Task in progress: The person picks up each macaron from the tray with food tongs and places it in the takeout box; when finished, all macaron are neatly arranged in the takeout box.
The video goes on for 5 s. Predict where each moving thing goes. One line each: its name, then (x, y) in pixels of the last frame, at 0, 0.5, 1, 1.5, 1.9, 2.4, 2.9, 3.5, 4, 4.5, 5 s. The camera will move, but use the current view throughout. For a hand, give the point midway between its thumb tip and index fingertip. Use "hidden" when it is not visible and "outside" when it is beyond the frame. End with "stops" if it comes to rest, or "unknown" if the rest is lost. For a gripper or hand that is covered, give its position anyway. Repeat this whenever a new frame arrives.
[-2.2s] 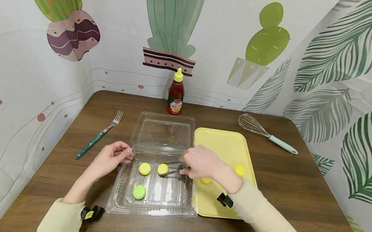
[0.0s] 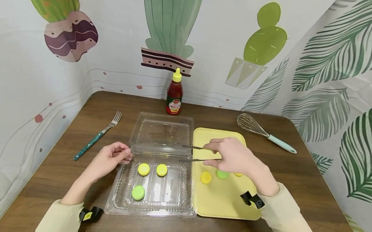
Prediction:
metal food tongs: (202, 154) (219, 153) (234, 157) (244, 164) (251, 169) (254, 173) (254, 175) (254, 174) (254, 174) (253, 173) (252, 168)
yellow macaron: (238, 173) (238, 173) (238, 173) (238, 173) (238, 173) (238, 173) (238, 173) (238, 170) (238, 170) (238, 169) (236, 165)
right hand: (204, 158) (222, 157) (237, 161) (246, 169) (254, 175) (257, 177) (258, 179) (259, 178) (259, 177) (258, 177) (257, 173)

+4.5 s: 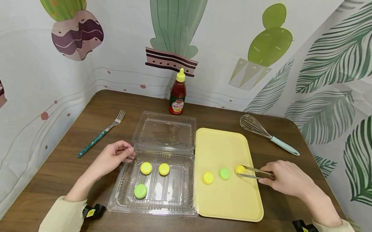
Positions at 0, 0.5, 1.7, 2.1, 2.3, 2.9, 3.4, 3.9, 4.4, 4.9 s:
metal food tongs: (256, 174) (255, 169) (215, 159) (200, 165) (195, 170) (183, 179) (177, 184) stops
yellow macaron: (240, 170) (238, 166) (195, 160) (183, 167) (177, 174) (168, 184) (163, 189) stops
right hand: (261, 178) (259, 174) (221, 164) (207, 168) (199, 173) (193, 182) (188, 188) (185, 190) (184, 190) (182, 188)

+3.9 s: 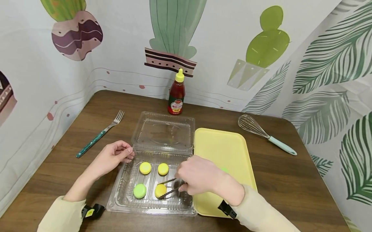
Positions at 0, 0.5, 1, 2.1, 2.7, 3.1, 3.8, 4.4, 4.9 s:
metal food tongs: (174, 185) (174, 185) (176, 184) (195, 170) (214, 164) (226, 165) (238, 171) (240, 175) (240, 176)
right hand: (184, 189) (183, 189) (181, 187) (197, 173) (217, 168) (229, 170) (240, 175) (244, 180) (243, 181)

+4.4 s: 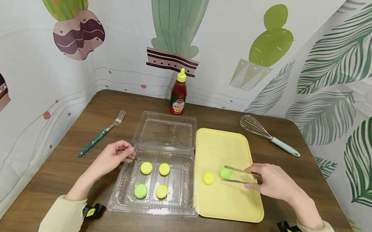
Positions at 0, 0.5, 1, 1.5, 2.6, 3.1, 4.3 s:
metal food tongs: (242, 177) (242, 177) (241, 176) (241, 176) (241, 169) (235, 163) (208, 163)
green macaron: (225, 173) (225, 174) (225, 173) (225, 173) (224, 166) (217, 161) (190, 164)
right hand: (246, 181) (245, 182) (244, 182) (245, 182) (245, 174) (239, 169) (214, 168)

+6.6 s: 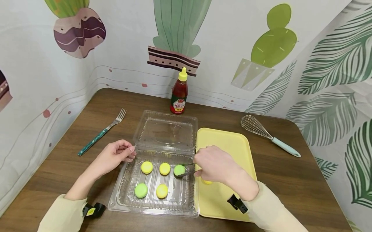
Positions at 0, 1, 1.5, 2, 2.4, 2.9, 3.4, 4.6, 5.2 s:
metal food tongs: (191, 169) (191, 169) (194, 168) (202, 166) (214, 166) (226, 169) (224, 174) (226, 175) (229, 169)
yellow macaron: (208, 180) (208, 180) (208, 180) (208, 180) (208, 180) (208, 180) (208, 180) (210, 176) (213, 168)
right hand: (200, 175) (199, 174) (198, 172) (205, 171) (217, 170) (231, 173) (228, 177) (231, 181) (235, 175)

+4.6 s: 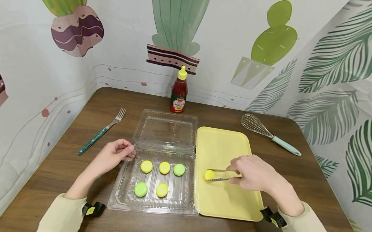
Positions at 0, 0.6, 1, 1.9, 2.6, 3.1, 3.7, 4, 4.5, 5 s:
metal food tongs: (226, 175) (229, 168) (227, 164) (208, 167) (198, 177) (194, 181) (190, 186) stops
yellow macaron: (209, 175) (212, 168) (209, 164) (190, 169) (182, 179) (179, 184) (177, 189) stops
right hand: (231, 181) (234, 174) (232, 169) (214, 172) (207, 182) (204, 186) (203, 190) (203, 190) (202, 191) (199, 190)

